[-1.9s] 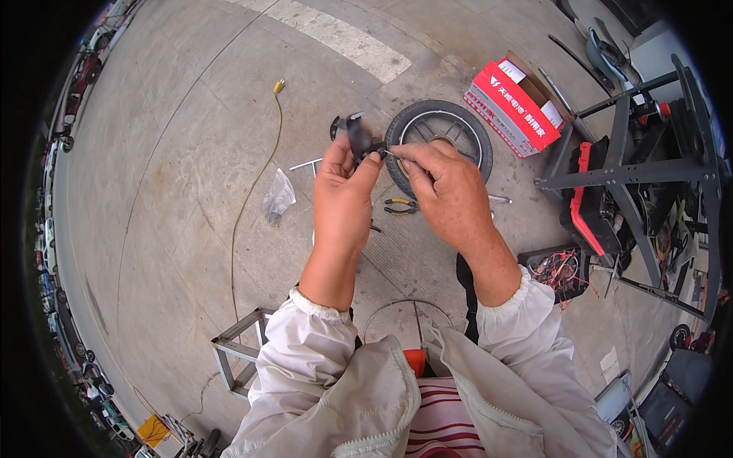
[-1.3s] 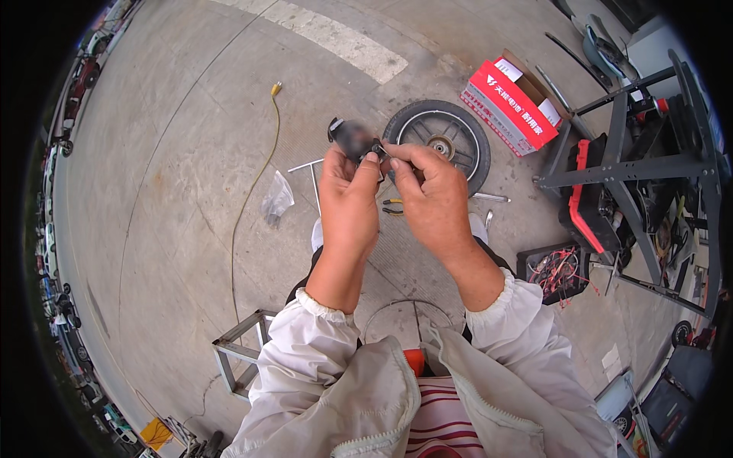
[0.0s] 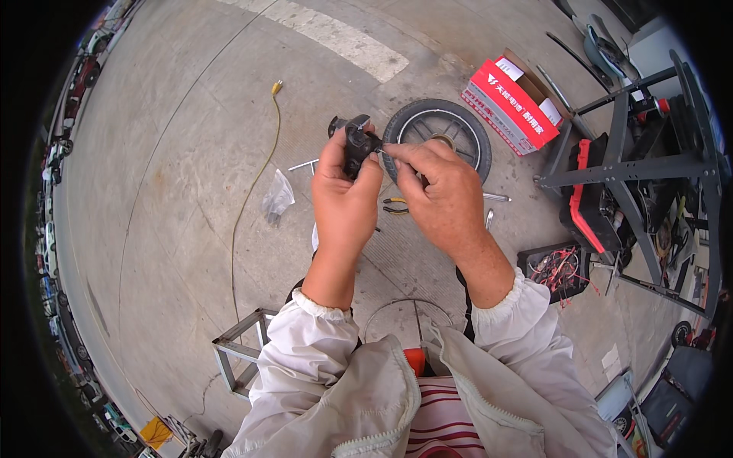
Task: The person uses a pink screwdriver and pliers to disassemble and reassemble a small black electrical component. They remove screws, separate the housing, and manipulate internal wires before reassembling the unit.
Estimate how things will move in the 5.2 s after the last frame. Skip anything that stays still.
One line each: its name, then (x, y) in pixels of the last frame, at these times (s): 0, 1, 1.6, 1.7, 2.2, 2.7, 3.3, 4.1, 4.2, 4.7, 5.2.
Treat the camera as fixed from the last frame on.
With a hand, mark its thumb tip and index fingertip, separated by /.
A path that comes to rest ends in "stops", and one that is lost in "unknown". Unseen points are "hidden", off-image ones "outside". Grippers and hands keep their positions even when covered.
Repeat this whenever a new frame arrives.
small black component housing with QR label: (359, 148) (357, 149) (361, 153) (359, 154) (342, 155) (337, 162) (340, 166) (380, 150) (389, 144) (365, 181) (379, 158)
pink-handled screwdriver: (405, 167) (404, 171) (412, 173) (416, 177) (421, 180) (431, 183) (431, 186) (422, 203) (421, 205) stops
left hand: (375, 156)/(363, 125) (368, 153)/(357, 133) (353, 154)/(356, 133) (347, 152)/(355, 131) (320, 151)/(345, 121) (312, 160)/(345, 126) (313, 160)/(355, 122) (338, 155)/(389, 120) (338, 153)/(385, 119) (332, 148)/(385, 139) (368, 149)/(404, 142)
right hand: (405, 166)/(394, 148) (390, 165)/(388, 156) (388, 168)/(388, 157) (391, 164)/(391, 153) (393, 163)/(392, 144) (403, 165)/(401, 152) (401, 171)/(402, 157) (388, 179)/(390, 162) (404, 170)/(395, 154) (392, 187)/(381, 195) (383, 178)/(376, 160)

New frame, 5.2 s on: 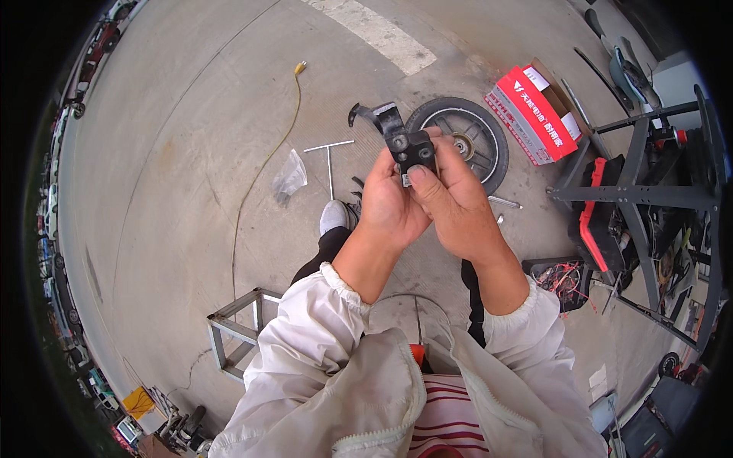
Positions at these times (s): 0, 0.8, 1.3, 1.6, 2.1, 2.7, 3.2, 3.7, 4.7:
small black component housing with QR label: (410, 148) (448, 152) (426, 166) (436, 160) (441, 155) (469, 161) (430, 188) (426, 192) hidden
left hand: (398, 137)/(436, 135) (370, 134)/(401, 119) (387, 139)/(421, 119) (394, 140)/(425, 126) (352, 127)/(359, 115) (290, 183)/(292, 179) (303, 167)/(303, 168) (273, 171)/(274, 171) (261, 191)/(257, 189)
right hand: (414, 167)/(407, 148) (440, 165)/(438, 137) (407, 174)/(422, 158) (415, 168)/(428, 151) (423, 162)/(437, 145) (445, 164)/(462, 153) (416, 198)/(425, 173) (409, 198)/(422, 179) unknown

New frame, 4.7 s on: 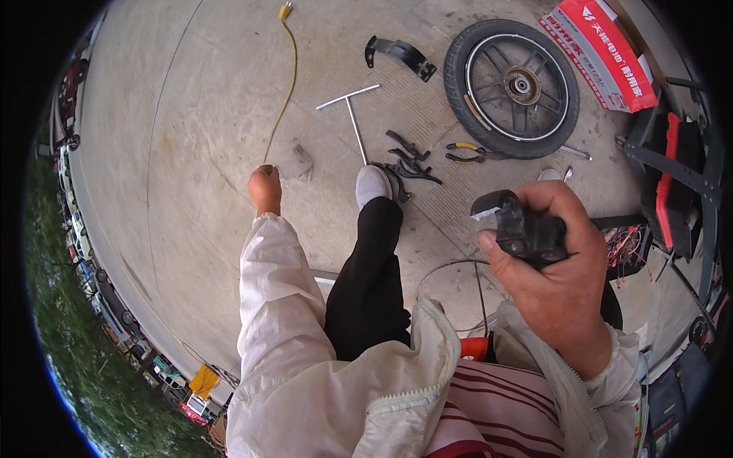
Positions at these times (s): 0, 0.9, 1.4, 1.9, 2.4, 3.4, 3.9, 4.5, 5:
small black component housing with QR label: hidden (578, 186) (526, 131) (573, 141) (571, 155) (561, 174) (576, 182) (562, 178) (574, 184)
pink-handled screwdriver: hidden hidden (631, 229) (611, 216) (607, 220) (602, 223) hidden hidden (594, 237)
left hand: (276, 169)/(270, 166) (559, 188)/(554, 140) (488, 106)/(537, 75) (537, 116)/(540, 71) (561, 156)/(545, 125) (582, 181)/(528, 122) (554, 170)/(555, 124) (550, 164)/(547, 112) (559, 178)/(560, 118)

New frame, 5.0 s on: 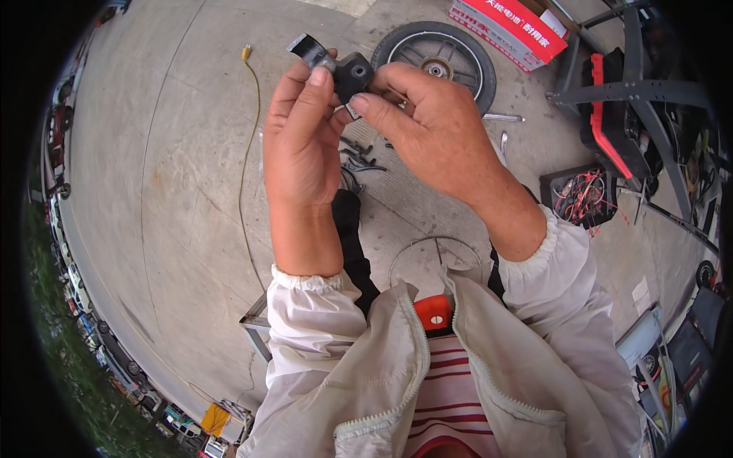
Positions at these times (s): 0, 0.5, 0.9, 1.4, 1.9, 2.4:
small black component housing with QR label: (347, 76) (345, 80) (345, 82) (333, 96) (323, 113) (330, 118)
left hand: (314, 71)/(330, 54) (306, 76)/(329, 57) (307, 76)/(329, 60) (302, 77)/(323, 68) (306, 80)/(323, 80) (313, 85)/(321, 77)
right hand: (359, 103)/(378, 108) (361, 97)/(383, 111) (361, 100)/(382, 112) (369, 98)/(389, 110) (375, 101)/(387, 107) (374, 104)/(385, 107)

